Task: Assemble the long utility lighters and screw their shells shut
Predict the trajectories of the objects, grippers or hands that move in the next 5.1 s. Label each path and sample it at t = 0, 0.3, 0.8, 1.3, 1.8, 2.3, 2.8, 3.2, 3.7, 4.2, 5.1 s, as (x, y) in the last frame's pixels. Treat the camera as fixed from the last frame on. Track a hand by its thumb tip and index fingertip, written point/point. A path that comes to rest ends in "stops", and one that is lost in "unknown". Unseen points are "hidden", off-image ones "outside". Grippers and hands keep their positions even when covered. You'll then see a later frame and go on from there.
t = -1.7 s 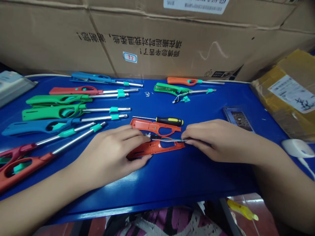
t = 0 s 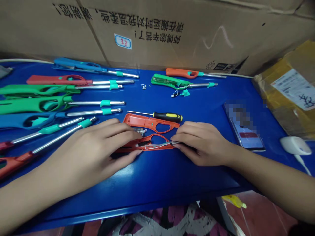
metal lighter tube with wires and teal collar: (176, 142) (176, 142) (176, 142) (176, 142) (184, 140) (176, 145) (174, 144) stops
left hand: (137, 150)/(143, 140) (138, 150)/(144, 140) (136, 149)/(142, 140) (137, 148)/(142, 140) (137, 149)/(141, 147) (139, 148)/(142, 146) (140, 148)/(142, 145) (142, 147)/(142, 145) (142, 146)/(142, 145) (141, 146)/(141, 143) (141, 161)/(148, 155)
right hand: (177, 145)/(172, 142) (182, 144)/(172, 140) (183, 142)/(177, 143) (181, 143)/(178, 144) (177, 141)/(171, 142) (167, 148)/(162, 145) (169, 148)/(166, 149) (168, 149)/(162, 148) (169, 147)/(163, 147) (168, 149)/(162, 146) (169, 148)/(168, 149)

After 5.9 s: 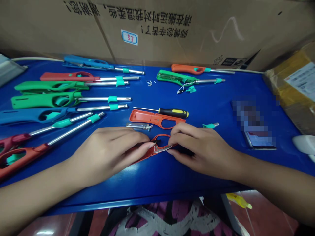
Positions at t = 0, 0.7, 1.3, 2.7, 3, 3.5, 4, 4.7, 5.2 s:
orange lighter shell half: (150, 151) (149, 150) (150, 146) stops
metal lighter tube with wires and teal collar: (179, 144) (170, 145) (172, 142) (184, 138) (179, 140) (172, 144) (169, 145) (170, 145) (172, 143)
right hand: (171, 149)/(170, 147) (175, 142)/(172, 146) (180, 147)/(173, 145) (181, 139)/(181, 144) (180, 139)/(177, 143) (179, 143)/(171, 145) (175, 148)/(166, 145) (174, 153)/(169, 150) (174, 152)/(171, 151)

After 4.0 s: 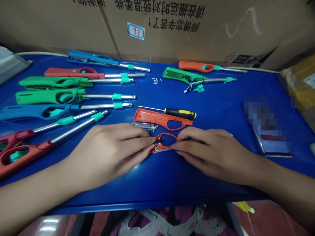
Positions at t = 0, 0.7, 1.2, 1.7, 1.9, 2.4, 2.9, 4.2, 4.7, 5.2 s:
metal lighter tube with wires and teal collar: (174, 147) (175, 146) (177, 145) (177, 145) (176, 145) (204, 146) stops
teal plastic trigger: (199, 88) (199, 88) (199, 88) (199, 88) (199, 88) (199, 88) (202, 89) (206, 107) (212, 109) (185, 136)
left hand: (151, 148)/(153, 145) (152, 148)/(154, 145) (151, 148)/(155, 143) (149, 145)/(156, 142) (150, 145)/(156, 143) (151, 146)/(159, 144) (152, 148)/(159, 147) (152, 147)/(160, 145) (152, 147)/(159, 145) (152, 149)/(158, 147)
right hand: (182, 151)/(172, 147) (180, 156)/(175, 152) (181, 155)/(177, 154) (182, 154)/(178, 154) (183, 152)/(175, 150) (205, 114)/(201, 114) (202, 101)/(197, 93) (204, 107)/(205, 110) (209, 99)/(209, 110) (179, 129)/(177, 133)

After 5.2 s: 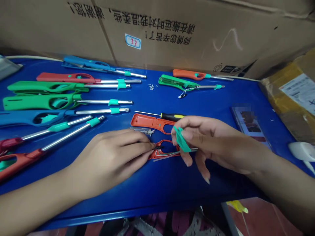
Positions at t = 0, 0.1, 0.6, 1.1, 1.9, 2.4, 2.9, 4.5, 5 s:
teal plastic trigger: (181, 140) (177, 136) (172, 144) (168, 152) (167, 154) (167, 154) (165, 154) (162, 152) (162, 152)
left hand: (150, 154)/(156, 151) (150, 154)/(155, 152) (151, 156)/(153, 154) (153, 158)/(154, 157) (154, 156)/(157, 158) (153, 157)/(158, 159) (153, 155)/(156, 157) unknown
right hand: (175, 133)/(173, 137) (173, 136)/(169, 134) (176, 145)/(166, 141) (170, 152)/(163, 150) (165, 152)/(162, 152) (165, 152)/(168, 153) (167, 161)/(163, 151) (175, 157)/(173, 159) (173, 156)/(168, 158)

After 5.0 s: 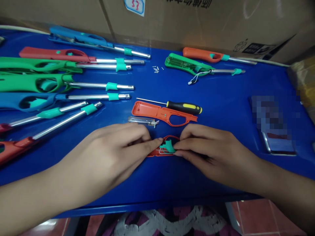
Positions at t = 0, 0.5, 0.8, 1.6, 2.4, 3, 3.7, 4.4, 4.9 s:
orange lighter shell half: (156, 151) (156, 154) (157, 154) (152, 146) (152, 142) (154, 145) (152, 145) (154, 146) (158, 146)
metal lighter tube with wires and teal collar: hidden hidden hidden (189, 151) (191, 141) (207, 133) (204, 130) (205, 131) (209, 131)
right hand: (179, 151)/(173, 153) (180, 151)/(176, 156) (180, 153)/(175, 156) (175, 153)/(177, 151) (184, 152)/(177, 149) (181, 155)/(173, 148) (178, 160)/(169, 147) (182, 154)/(173, 148) (175, 154)/(165, 152)

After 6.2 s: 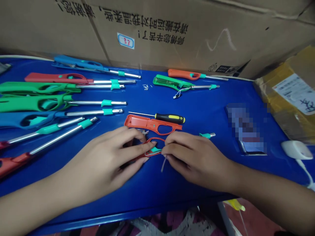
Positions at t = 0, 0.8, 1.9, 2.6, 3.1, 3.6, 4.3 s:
orange lighter shell half: (147, 151) (146, 149) (142, 146) (147, 154) (148, 152) (150, 152) (146, 152)
metal lighter tube with wires and teal collar: (199, 137) (186, 142) (209, 141) (207, 145) (208, 143) stops
left hand: (144, 157)/(156, 148) (143, 156)/(153, 149) (135, 164)/(157, 144) (139, 158)/(157, 138) (140, 159)/(154, 141) (135, 165)/(157, 145) (141, 159)/(156, 138)
right hand: (168, 156)/(164, 156) (171, 151)/(164, 150) (167, 159)/(156, 152) (164, 163)/(154, 154) (164, 165)/(157, 147) (162, 170)/(155, 146) (164, 170)/(157, 151)

